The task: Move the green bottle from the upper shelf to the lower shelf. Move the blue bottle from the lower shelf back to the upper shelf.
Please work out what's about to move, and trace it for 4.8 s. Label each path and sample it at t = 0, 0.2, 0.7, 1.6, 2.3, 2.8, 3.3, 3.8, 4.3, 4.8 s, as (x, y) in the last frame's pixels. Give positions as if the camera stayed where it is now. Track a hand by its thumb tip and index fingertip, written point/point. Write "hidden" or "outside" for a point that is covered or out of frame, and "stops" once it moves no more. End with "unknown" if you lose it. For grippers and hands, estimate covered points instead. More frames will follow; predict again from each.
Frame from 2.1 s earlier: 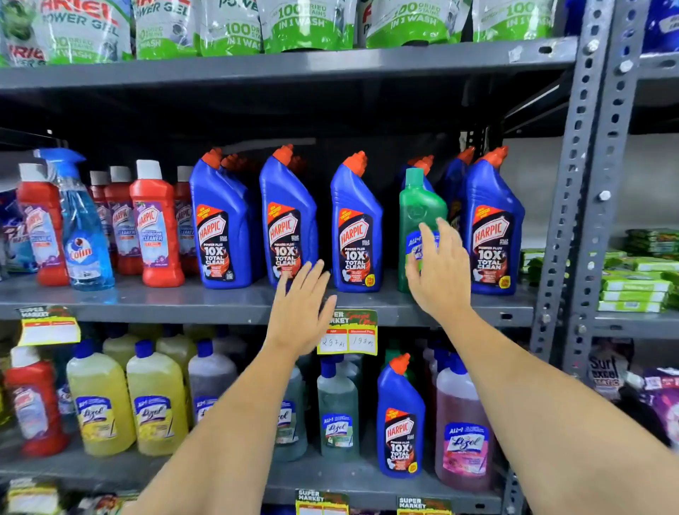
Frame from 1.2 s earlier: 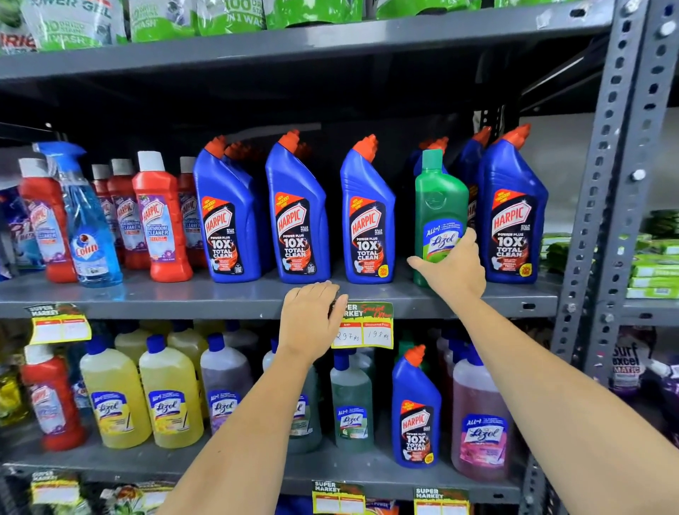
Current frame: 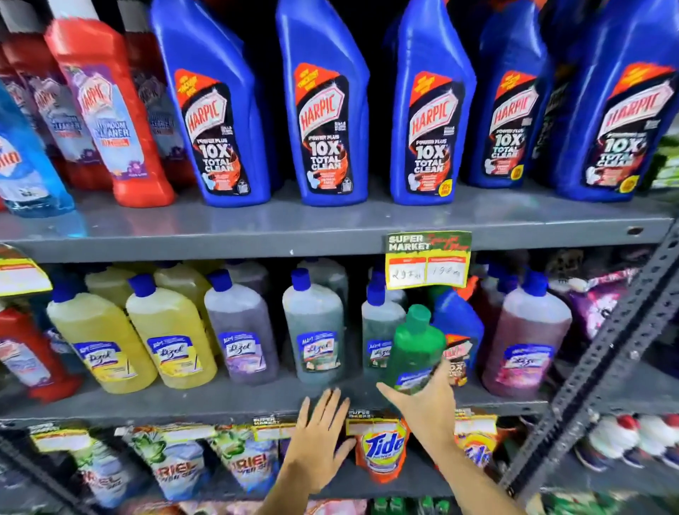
green Lizol bottle: (414, 353) (396, 347) (397, 356) stops
blue Harpic toilet cleaner bottle: (458, 333) (458, 333) (458, 333) (569, 335) (534, 103) (530, 102) (527, 100) (528, 98) (526, 99) (526, 118)
left hand: (351, 444)/(338, 426) (352, 436)/(342, 417) (348, 443)/(341, 414) (383, 301)/(378, 258) (378, 228)/(376, 217) (377, 228)/(374, 216) (376, 228)/(375, 215) (378, 228)/(375, 216) (377, 229)/(375, 216) (352, 397)/(347, 367)
right hand: (377, 386)/(422, 359) (368, 383)/(411, 357) (429, 381)/(465, 377) (484, 364)/(567, 333) (480, 149)/(569, 122) (465, 172)/(570, 119) (469, 166)/(563, 117) (470, 162)/(562, 118) (472, 161)/(566, 118) (403, 345)/(439, 315)

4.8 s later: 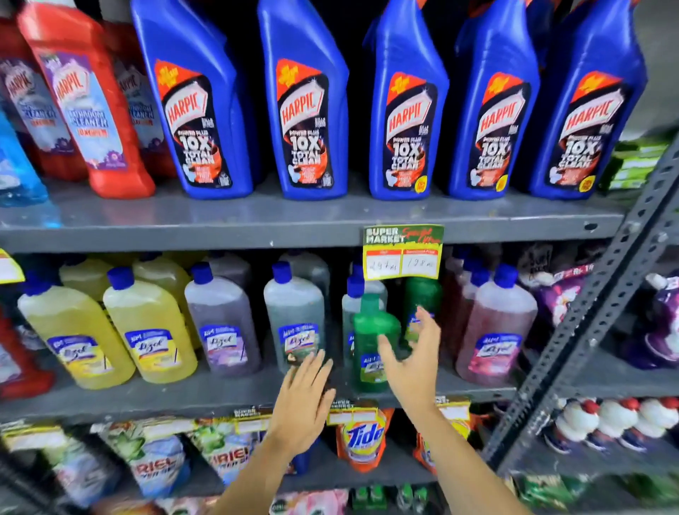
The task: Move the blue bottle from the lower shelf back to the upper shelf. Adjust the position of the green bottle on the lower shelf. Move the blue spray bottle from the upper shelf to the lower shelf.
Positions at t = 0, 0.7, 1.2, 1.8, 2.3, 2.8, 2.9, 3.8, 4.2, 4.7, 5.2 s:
green Lizol bottle: (375, 345) (411, 338) (432, 331) (427, 325) (425, 332) (425, 332) hidden hidden hidden hidden hidden
blue Colin spray bottle: (13, 154) (13, 154) (13, 154) (13, 154) (13, 154) (13, 154) (13, 154) (13, 154) outside outside (155, 352)
left hand: (332, 387)/(328, 359) (330, 409)/(318, 400) (333, 410)/(320, 398) (331, 410)/(319, 397) (321, 407)/(312, 385) (22, 347)/(30, 316) outside outside outside outside (71, 435)/(82, 396)
right hand: (380, 336)/(415, 307) (382, 369)/(426, 347) (401, 363)/(447, 341) (398, 357)/(441, 334) (405, 355)/(448, 335) (198, 247)/(239, 202) (124, 236)/(168, 188) outside/(5, 64) outside outside (139, 389)/(151, 352)

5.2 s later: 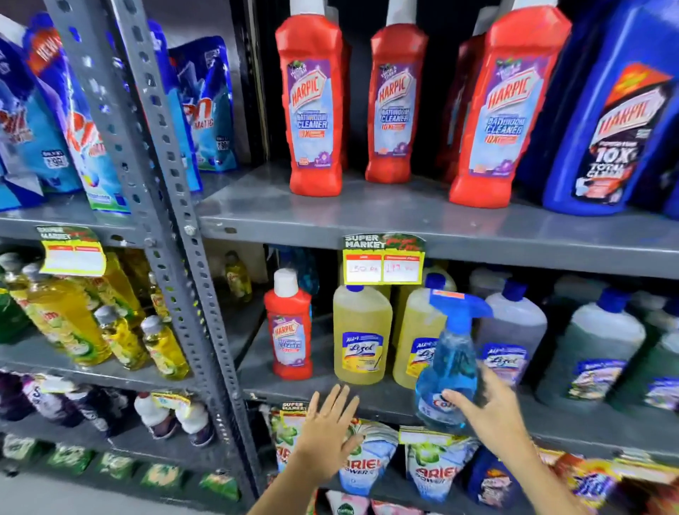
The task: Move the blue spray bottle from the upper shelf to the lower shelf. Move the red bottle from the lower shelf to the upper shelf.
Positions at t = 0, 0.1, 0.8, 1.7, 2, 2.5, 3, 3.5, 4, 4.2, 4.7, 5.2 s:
blue Colin spray bottle: (450, 363) (446, 361) (441, 350) stops
red Harpic bathroom cleaner bottle: (289, 327) (289, 327) (289, 327) (289, 327) (287, 324) (331, 263) (457, 59) (411, 99) (400, 101) (397, 102) (395, 103) (397, 115)
left hand: (361, 429)/(354, 390) (360, 452)/(349, 419) (361, 433)/(356, 393) (311, 430)/(301, 389) (309, 430)/(298, 387) (313, 395)/(306, 358) (330, 252)/(324, 212) (324, 252)/(323, 216) (329, 254)/(325, 216) (330, 256)/(324, 217) (333, 259)/(323, 217) (311, 312)/(308, 276)
right hand: (443, 400)/(456, 363) (442, 394)/(453, 360) (439, 395)/(449, 363) (287, 355)/(310, 320) (279, 343)/(296, 323) (316, 312)/(325, 279) (415, 115)/(432, 84) (387, 166)/(400, 112) (380, 197)/(395, 147) (381, 193)/(396, 145) (383, 193)/(396, 148) (521, 221)/(524, 211)

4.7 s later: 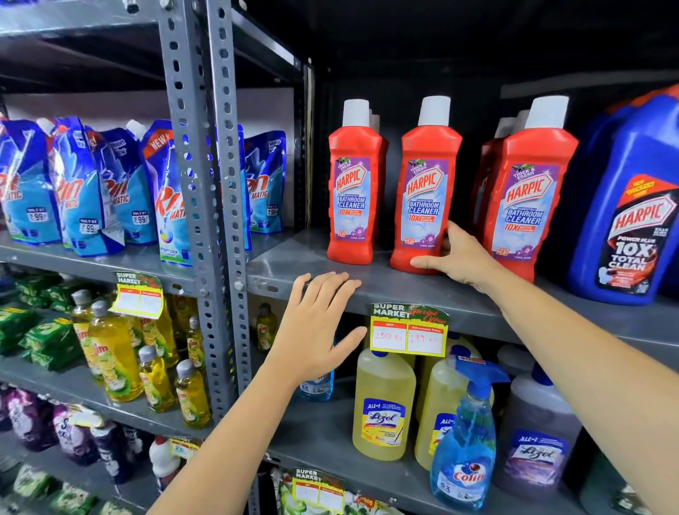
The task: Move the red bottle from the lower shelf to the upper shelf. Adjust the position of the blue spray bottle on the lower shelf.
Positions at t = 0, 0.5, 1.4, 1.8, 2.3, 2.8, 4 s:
blue Colin spray bottle: (466, 435) (466, 435) (447, 433) (383, 421) (333, 385) (302, 376) (304, 377)
left hand: (361, 324)/(355, 284) (336, 373)/(336, 338) (330, 512)/(323, 460) (331, 507)/(325, 452) (330, 509)/(320, 452) stops
right hand: (410, 265)/(424, 226) (539, 306)/(541, 297) (435, 475)/(453, 444) (369, 459)/(391, 433) (326, 420)/(348, 407) (294, 408)/(316, 383) (295, 408)/(321, 374)

